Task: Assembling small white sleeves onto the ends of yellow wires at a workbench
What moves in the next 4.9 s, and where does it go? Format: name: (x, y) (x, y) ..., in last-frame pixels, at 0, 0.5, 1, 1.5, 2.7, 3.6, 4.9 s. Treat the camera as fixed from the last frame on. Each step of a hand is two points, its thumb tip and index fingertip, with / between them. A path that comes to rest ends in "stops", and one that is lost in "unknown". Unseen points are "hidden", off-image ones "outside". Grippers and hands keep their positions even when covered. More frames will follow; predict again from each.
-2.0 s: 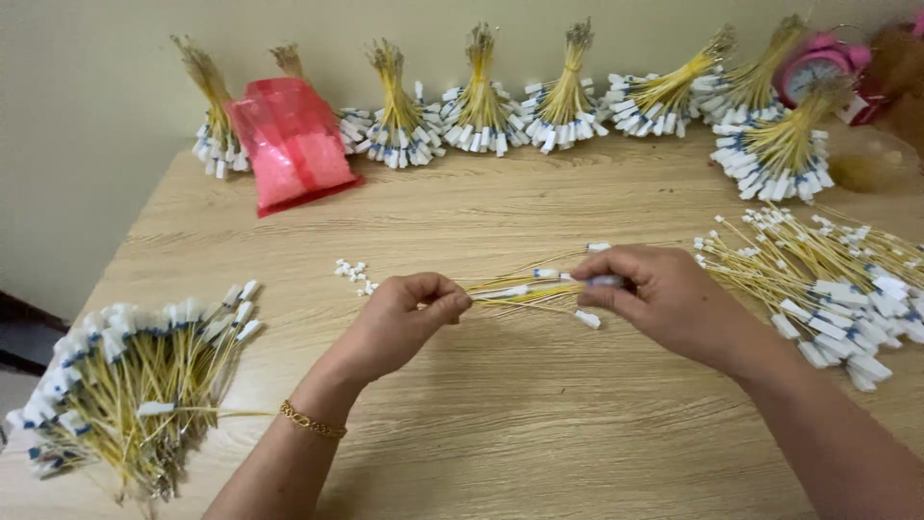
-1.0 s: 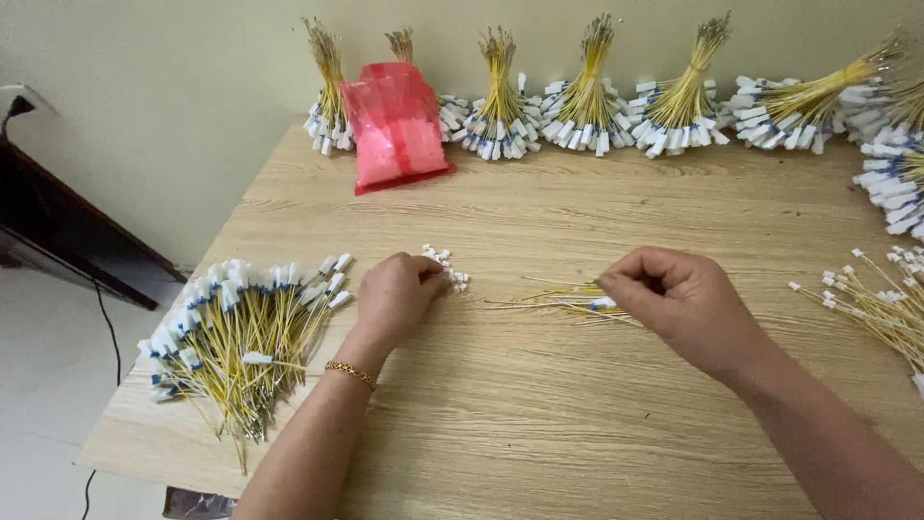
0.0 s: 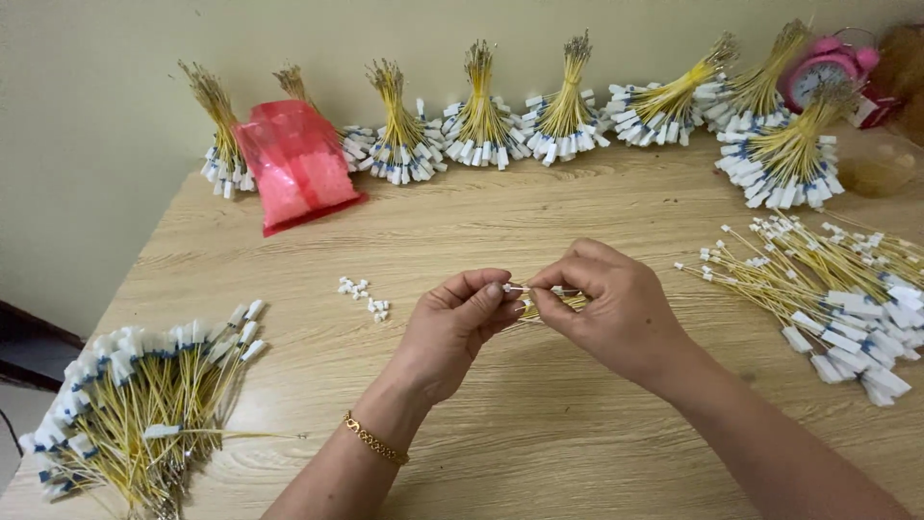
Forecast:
yellow wire with white and blue connector: (569, 292) (565, 293) (563, 294) (562, 291) (575, 280) (669, 263) (689, 279)
left hand: (496, 289)/(505, 277) (498, 291)/(507, 283) (502, 291)/(510, 285) (503, 290)/(510, 284) (504, 293)/(512, 286) (529, 283)/(528, 262) (543, 264)/(551, 272)
right hand: (536, 294)/(535, 298) (539, 290)/(536, 295) (537, 291)/(540, 302) (528, 291)/(532, 294) (537, 289)/(544, 302) (612, 269)/(613, 277) (560, 263)/(570, 259)

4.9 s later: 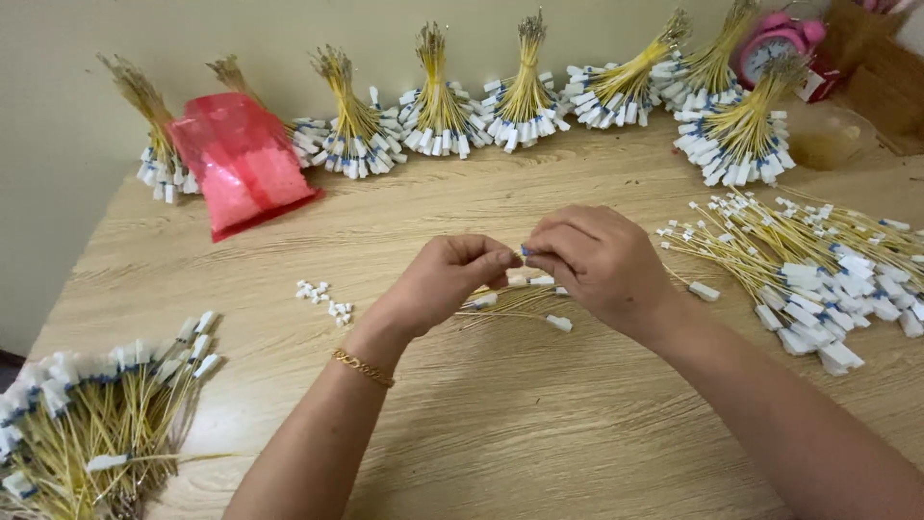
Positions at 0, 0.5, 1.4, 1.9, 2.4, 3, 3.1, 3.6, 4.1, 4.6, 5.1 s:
yellow wire with white and blue connector: (517, 256) (476, 276) (514, 265) (521, 279) (516, 294) (516, 295) (516, 295) (522, 297) (524, 298) (521, 293) (534, 281)
left hand: (507, 256)/(516, 264) (448, 278)/(452, 280) (364, 307)/(350, 306) (385, 285)/(385, 280) (456, 297)/(466, 284) (459, 299)/(467, 289) (459, 297)/(469, 290) (458, 295)/(471, 288) (465, 299)/(475, 292) (464, 297)/(475, 289) (460, 293)/(471, 286)
right hand: (524, 255)/(534, 250) (501, 268)/(491, 255) (490, 266)/(493, 278) (488, 285)/(485, 280) (482, 294)/(488, 302) (484, 290)/(489, 300) (486, 287)/(491, 301) (495, 291)/(498, 302) (497, 292)/(502, 301) (485, 293)/(482, 297) (488, 309)/(505, 307)

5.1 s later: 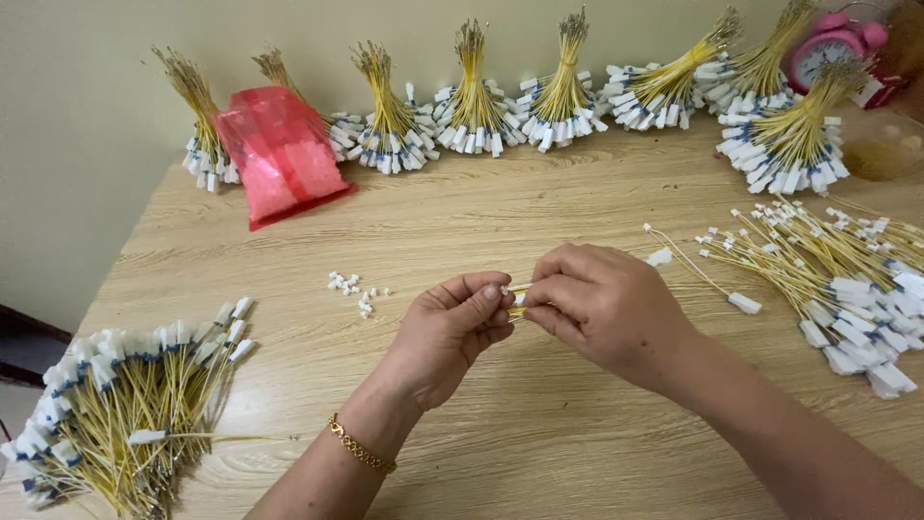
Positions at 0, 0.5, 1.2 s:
yellow wire with white and blue connector: (570, 280) (556, 293) (549, 289)
right hand: (524, 306)/(540, 304) (531, 281)/(544, 297) (532, 288)/(544, 290)

